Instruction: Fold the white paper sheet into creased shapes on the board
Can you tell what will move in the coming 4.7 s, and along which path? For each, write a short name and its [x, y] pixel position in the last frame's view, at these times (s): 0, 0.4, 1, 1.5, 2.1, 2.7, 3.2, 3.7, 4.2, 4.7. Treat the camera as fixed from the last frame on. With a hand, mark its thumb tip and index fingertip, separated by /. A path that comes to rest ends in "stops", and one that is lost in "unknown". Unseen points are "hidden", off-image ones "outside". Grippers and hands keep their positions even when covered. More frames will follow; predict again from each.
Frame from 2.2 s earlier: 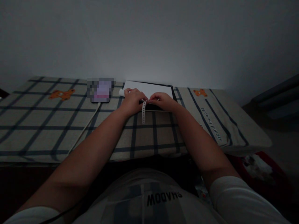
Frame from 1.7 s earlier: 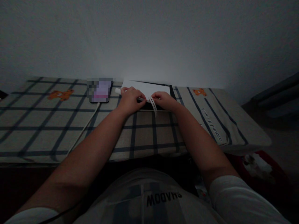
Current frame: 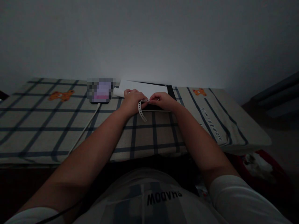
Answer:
perforated white paper strip: [140, 108] [139, 109] [148, 107] [139, 108] [144, 108] [146, 108] [141, 108] [139, 109] [138, 109] [142, 108]

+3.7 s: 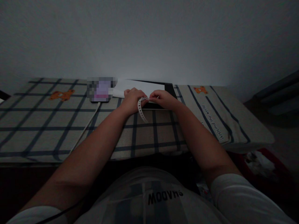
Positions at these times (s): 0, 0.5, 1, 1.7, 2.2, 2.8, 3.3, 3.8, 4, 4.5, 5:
perforated white paper strip: [140, 108] [139, 108] [142, 107] [145, 109] [157, 109] [140, 109] [162, 109] [156, 112] [157, 112] [154, 108] [152, 112]

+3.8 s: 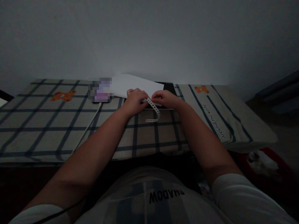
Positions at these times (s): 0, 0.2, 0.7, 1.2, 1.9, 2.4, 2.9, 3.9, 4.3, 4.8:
perforated white paper strip: [157, 111] [158, 112] [155, 108] [153, 112] [163, 111] [165, 111] [158, 117] [165, 112] [160, 117] [144, 119]

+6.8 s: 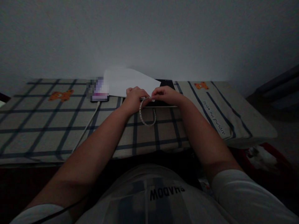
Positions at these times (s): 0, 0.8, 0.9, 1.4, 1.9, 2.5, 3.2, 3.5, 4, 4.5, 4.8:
white paper sheet: [130, 82] [134, 89] [136, 91] [144, 93] [146, 92] stops
perforated white paper strip: [142, 119] [147, 100] [157, 96] [173, 97] [170, 97] [146, 100] [144, 94] [143, 94] [147, 100] [149, 100] [150, 99]
left hand: [150, 100]/[148, 101] [157, 108]/[161, 103] [152, 106]/[156, 100] [153, 106]/[157, 106] [157, 104]/[156, 105] [149, 90]/[151, 92] [136, 78]/[136, 78] [138, 80]/[136, 82] [147, 87]/[146, 87] [149, 88]/[148, 89] [152, 94]/[151, 92]
right hand: [150, 99]/[153, 100] [155, 79]/[158, 83] [157, 77]/[160, 81] [161, 72]/[160, 77] [160, 76]/[160, 79] [159, 78]/[160, 80] [149, 95]/[150, 96] [148, 97]/[149, 99] [145, 92]/[145, 92] [147, 89]/[149, 90] [148, 86]/[151, 89]

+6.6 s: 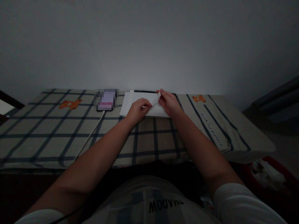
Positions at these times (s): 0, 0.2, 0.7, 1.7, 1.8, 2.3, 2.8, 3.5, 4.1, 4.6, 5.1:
left hand: [150, 107]/[151, 108] [153, 109]/[154, 107] [152, 110]/[150, 108] [154, 107]/[153, 108] [153, 106]/[152, 107] [154, 107]/[151, 107] [155, 108]/[154, 109] [156, 112]/[155, 110] [157, 114]/[156, 112] [160, 113]/[158, 112] [154, 108]/[153, 112]
right hand: [160, 88]/[153, 93] [160, 88]/[154, 93] [159, 87]/[155, 93] [160, 88]/[160, 92] [160, 88]/[161, 91] [160, 90]/[160, 90] [161, 89]/[161, 88] [162, 87]/[161, 89] [163, 87]/[163, 90] [159, 89]/[160, 93] unknown

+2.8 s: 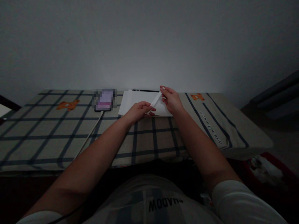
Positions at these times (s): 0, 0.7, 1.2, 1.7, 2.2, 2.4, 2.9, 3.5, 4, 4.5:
perforated white paper strip: [156, 100] [157, 100] [158, 100] [157, 101] [152, 108] [149, 101] [149, 100] [150, 105] [149, 106] [147, 106]
left hand: [154, 107]/[153, 108] [154, 112]/[154, 109] [156, 113]/[155, 111] [158, 112]/[157, 111] [153, 107]/[152, 111] [149, 103]/[150, 106] [149, 104]/[149, 107] [149, 103]/[147, 107] [149, 103]/[147, 106] [148, 101]/[147, 102]

